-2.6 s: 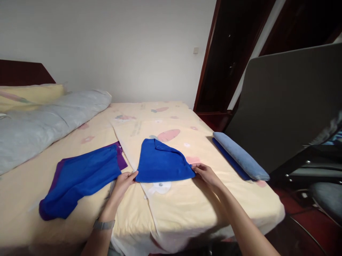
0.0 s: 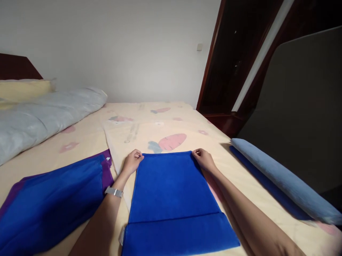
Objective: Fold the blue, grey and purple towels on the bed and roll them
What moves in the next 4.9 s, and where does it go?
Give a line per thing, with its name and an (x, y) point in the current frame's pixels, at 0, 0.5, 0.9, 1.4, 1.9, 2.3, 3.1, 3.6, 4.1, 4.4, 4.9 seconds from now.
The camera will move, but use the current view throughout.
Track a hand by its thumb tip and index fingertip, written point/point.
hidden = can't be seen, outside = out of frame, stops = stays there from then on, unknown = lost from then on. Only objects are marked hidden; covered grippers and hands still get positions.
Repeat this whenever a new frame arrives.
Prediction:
blue towel: (171, 199) (172, 199) (173, 197) (171, 195) (169, 181) (169, 179) (171, 179) (169, 180) (171, 192) (172, 198) (172, 200)
left hand: (144, 157)/(142, 157) (133, 164)/(134, 164) (140, 253)/(147, 248) outside/(132, 246) (131, 207)/(130, 201) (133, 201)/(132, 200) (136, 199)/(131, 210) (137, 200)/(133, 200) (132, 217)/(125, 217) (130, 228)/(121, 234) (132, 235)/(133, 228)
right hand: (194, 152)/(193, 154) (208, 158)/(205, 158) (235, 239)/(223, 231) (238, 249)/(215, 227) (219, 200)/(211, 194) (211, 191)/(207, 193) (211, 193)/(209, 197) (211, 192)/(214, 194) (218, 206)/(216, 197) (220, 213)/(218, 208) (224, 222)/(215, 212)

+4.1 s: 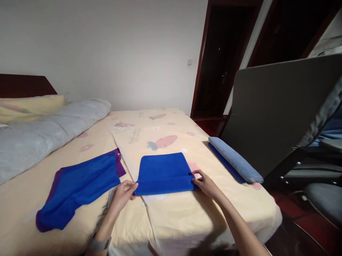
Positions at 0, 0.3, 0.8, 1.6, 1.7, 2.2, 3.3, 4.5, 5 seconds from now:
blue towel: (165, 174) (165, 177) (165, 178) (163, 171) (163, 169) (164, 169) (165, 171) (166, 182) (166, 176)
left hand: (140, 182)/(135, 186) (139, 187)/(133, 193) (140, 191)/(140, 189) (137, 182)/(137, 181) (139, 176)/(137, 181) (140, 176)/(137, 183) unknown
right hand: (192, 177)/(192, 174) (193, 181)/(193, 179) (193, 184)/(190, 180) (193, 174)/(190, 169) (191, 170)/(189, 168) (190, 167)/(188, 170) (191, 169)/(192, 169) (199, 197)/(186, 184) (195, 179)/(190, 173)

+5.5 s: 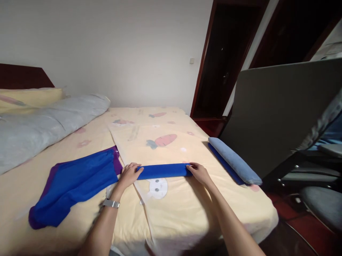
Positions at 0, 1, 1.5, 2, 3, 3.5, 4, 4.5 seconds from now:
blue towel: (164, 171) (172, 184) (211, 167) (241, 154) (235, 154) (229, 147) (226, 156) (230, 158)
left hand: (143, 168)/(142, 166) (138, 192)/(137, 188) (140, 158)/(139, 154) (119, 170)/(120, 169) (121, 170)/(122, 169) (114, 172)/(115, 171) (116, 173)/(118, 172) (105, 177)/(106, 173)
right hand: (188, 165)/(188, 164) (205, 177)/(200, 170) unknown

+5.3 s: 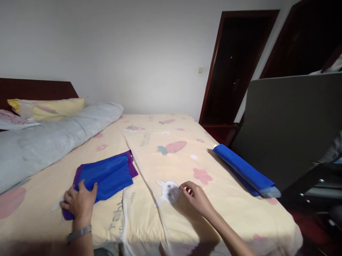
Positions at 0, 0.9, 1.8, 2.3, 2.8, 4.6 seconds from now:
blue towel: (102, 179) (98, 181) (175, 218) (173, 222) (189, 238) (174, 176)
left hand: (95, 183)/(84, 181) (108, 184)/(109, 183) (149, 198)/(148, 194) (142, 197)/(141, 200) (138, 178)/(136, 181) (151, 201)/(149, 207)
right hand: (184, 189)/(181, 193) (178, 192)/(175, 195) (198, 195)/(197, 197) (180, 185)/(175, 184) (231, 201)/(233, 204) (205, 198)/(205, 202)

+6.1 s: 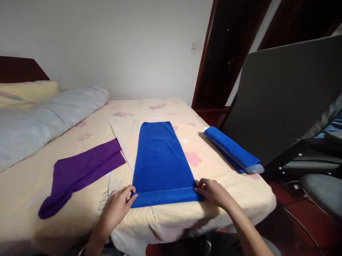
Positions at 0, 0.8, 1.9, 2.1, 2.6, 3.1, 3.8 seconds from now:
blue towel: (162, 165) (161, 164) (161, 158) stops
left hand: (136, 195)/(136, 194) (142, 205)/(149, 197) unknown
right hand: (197, 189)/(199, 190) (195, 203)/(187, 192) (193, 176)/(189, 175) (193, 176)/(189, 174) (193, 177)/(189, 176) (194, 178)/(189, 177) (176, 189)/(173, 189)

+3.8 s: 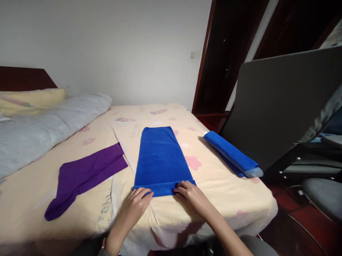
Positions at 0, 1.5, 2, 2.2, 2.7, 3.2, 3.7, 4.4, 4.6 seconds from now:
left hand: (149, 198)/(154, 194) (133, 196)/(138, 194) (130, 197)/(135, 197) (130, 200)/(136, 199) (134, 184)/(135, 184) (135, 183)/(133, 181) (140, 185)/(141, 181) (144, 190)/(149, 187) (139, 190)/(143, 187)
right hand: (177, 192)/(174, 192) (195, 189)/(188, 188) (197, 189)/(189, 188) (198, 191)/(192, 190) (192, 178)/(190, 179) (192, 176)/(189, 172) (189, 178)/(188, 173) (183, 183)/(180, 183) (190, 182)/(185, 182)

